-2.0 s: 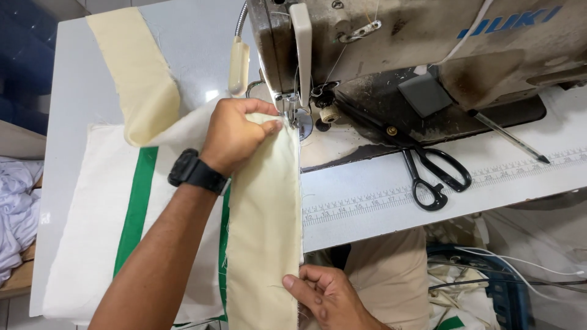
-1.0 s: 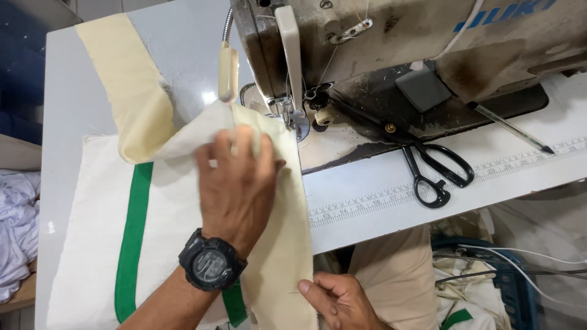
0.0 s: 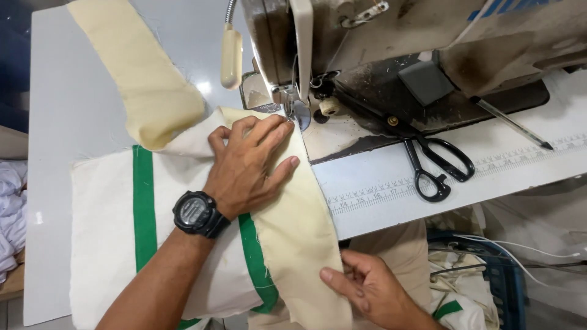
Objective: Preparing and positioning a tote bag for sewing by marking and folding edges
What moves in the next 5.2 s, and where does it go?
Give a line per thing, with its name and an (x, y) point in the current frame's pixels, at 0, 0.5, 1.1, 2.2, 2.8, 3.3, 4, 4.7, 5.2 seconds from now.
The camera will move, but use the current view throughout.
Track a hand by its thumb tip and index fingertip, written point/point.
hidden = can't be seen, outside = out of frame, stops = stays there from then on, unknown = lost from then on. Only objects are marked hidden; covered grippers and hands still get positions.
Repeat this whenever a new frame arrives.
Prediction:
white and cream tote bag with green straps: (202, 188) (201, 188) (197, 187) (199, 192) (196, 195) (196, 185) (193, 185) (209, 231) (211, 221)
left hand: (296, 160)/(292, 125) (303, 175)/(293, 127) (308, 179)/(291, 128) (310, 179)/(286, 136) (312, 181)/(286, 140) (311, 180)/(286, 135) (296, 179)/(278, 128) (315, 320)/(324, 311) outside
right hand: (325, 276)/(327, 268) (310, 280)/(295, 267) (331, 271)/(340, 262) (304, 157)/(302, 140) (307, 165)/(299, 152) (304, 164)/(303, 157) (344, 221)/(335, 198) (346, 309)/(347, 318) (330, 281)/(329, 273)

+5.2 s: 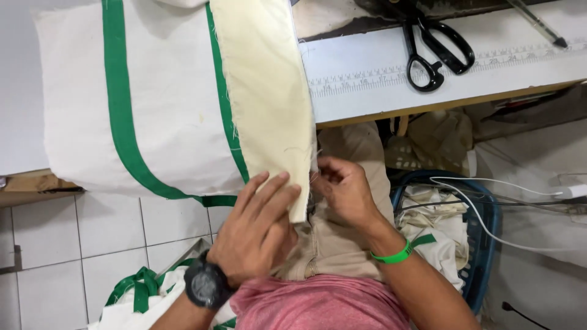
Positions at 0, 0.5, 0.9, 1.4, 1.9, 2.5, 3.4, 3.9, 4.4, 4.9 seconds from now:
white and cream tote bag with green straps: (183, 82) (187, 73) (183, 73) (180, 75) (183, 81) (177, 72) (176, 73) (177, 74) (176, 69) (175, 61)
left hand: (290, 220)/(283, 218) (306, 208)/(301, 213) (305, 213)/(299, 217) (269, 168)/(255, 148) outside (254, 17)/outside (245, 17)/outside (275, 42)/(270, 19) (287, 80)/(285, 41) (290, 79)/(284, 40)
right hand: (307, 175)/(307, 169) (315, 188)/(312, 190) (317, 195)/(303, 184) (314, 182)/(330, 198) (309, 186)/(326, 202) (306, 188)/(319, 205) (309, 188)/(310, 197) (315, 192)/(312, 201) (303, 196)/(308, 196) (321, 170)/(314, 164)

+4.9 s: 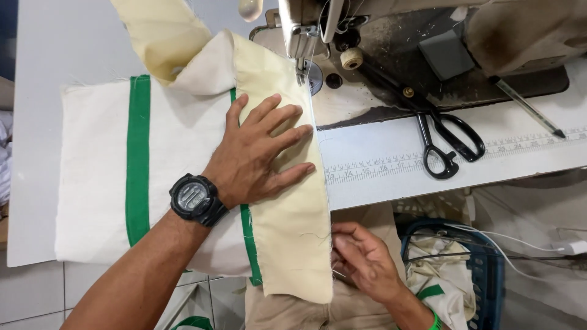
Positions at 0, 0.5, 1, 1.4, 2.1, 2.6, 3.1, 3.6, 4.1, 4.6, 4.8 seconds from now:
white and cream tote bag with green straps: (197, 147) (198, 142) (201, 139) (201, 133) (198, 109) (196, 98) (210, 112) (214, 112) (212, 116) (203, 112) (198, 115)
left hand: (312, 169)/(306, 132) (313, 167)/(308, 131) (314, 166)/(309, 126) (312, 155)/(308, 116) (307, 119)/(296, 81) (307, 99)/(287, 74) (326, 228)/(327, 208) (331, 229)/(334, 217) (323, 224)/(332, 218) (331, 215)/(329, 199) (316, 177)/(317, 126)
right hand: (337, 244)/(329, 236) (338, 220)/(320, 210) (333, 217)/(325, 214) (333, 201)/(326, 201) (335, 159)/(326, 160) (351, 173)/(332, 149) (351, 223)/(344, 213) (360, 225)/(346, 219) (351, 223)/(355, 216) (345, 218)/(340, 213) (340, 216)/(336, 219)

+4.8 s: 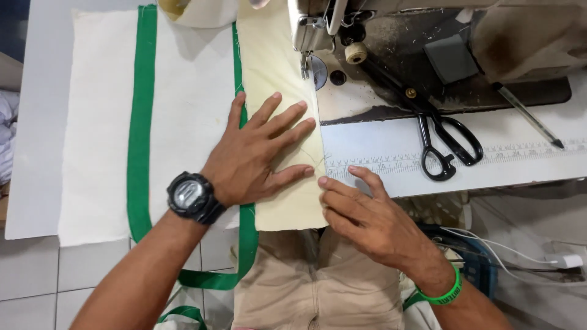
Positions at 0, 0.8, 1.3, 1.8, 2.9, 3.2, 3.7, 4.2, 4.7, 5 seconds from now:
white and cream tote bag with green straps: (197, 101) (200, 94) (197, 96) (192, 90) (190, 65) (190, 54) (190, 38) (184, 43) (186, 37) (189, 37)
left hand: (310, 171)/(314, 120) (328, 147)/(322, 157) (302, 153)/(305, 119) (299, 156)/(306, 125) (297, 120)/(301, 88) (294, 109)/(293, 77) (293, 87)/(289, 58) (301, 127)/(299, 115) (299, 127)/(299, 121) (297, 118)/(299, 116)
right hand: (331, 210)/(326, 213) (329, 209)/(326, 211) (322, 212)/(321, 211) (314, 210)/(314, 211) (342, 157)/(318, 167) (335, 149)/(315, 155) (343, 138)/(311, 123) (319, 129)/(307, 110) (316, 128)/(309, 114) (332, 122)/(322, 107)

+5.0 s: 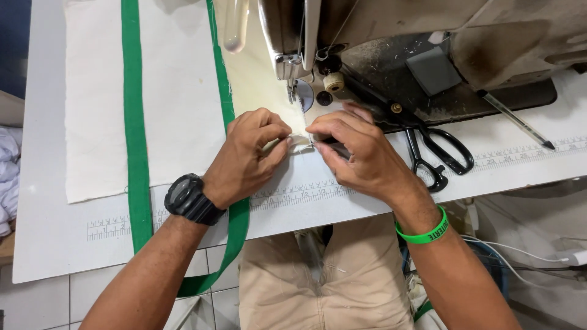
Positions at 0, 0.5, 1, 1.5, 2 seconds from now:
left hand: (288, 142)/(290, 140) (295, 157)/(298, 152) (293, 173)/(301, 155) (291, 174)/(296, 153) (288, 161)/(294, 139)
right hand: (321, 144)/(311, 131) (327, 142)/(315, 140) (326, 166)/(311, 151) (322, 168)/(304, 149) (317, 157)/(302, 134)

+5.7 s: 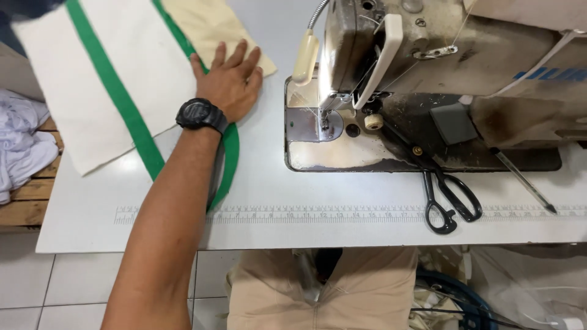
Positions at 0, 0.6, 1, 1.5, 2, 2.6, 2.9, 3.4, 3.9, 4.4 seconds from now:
white and cream tote bag with green straps: (142, 64) (133, 199) (131, 198) (130, 198) (125, 198) (164, 174) (170, 200) (177, 189) (174, 185) (165, 187)
large black scissors: (429, 166) (422, 171) (427, 196) (413, 218) (421, 178) (426, 180) (433, 180) stops
left hand: (259, 71)/(260, 50) (281, 191)/(280, 168) (278, 187)/(277, 168) (280, 189)/(268, 176) (279, 189)/(248, 161) (304, 225)/(297, 165) (283, 278)/(291, 231) (257, 119)/(221, 71) (262, 135)/(258, 136) (256, 133)/(241, 145)

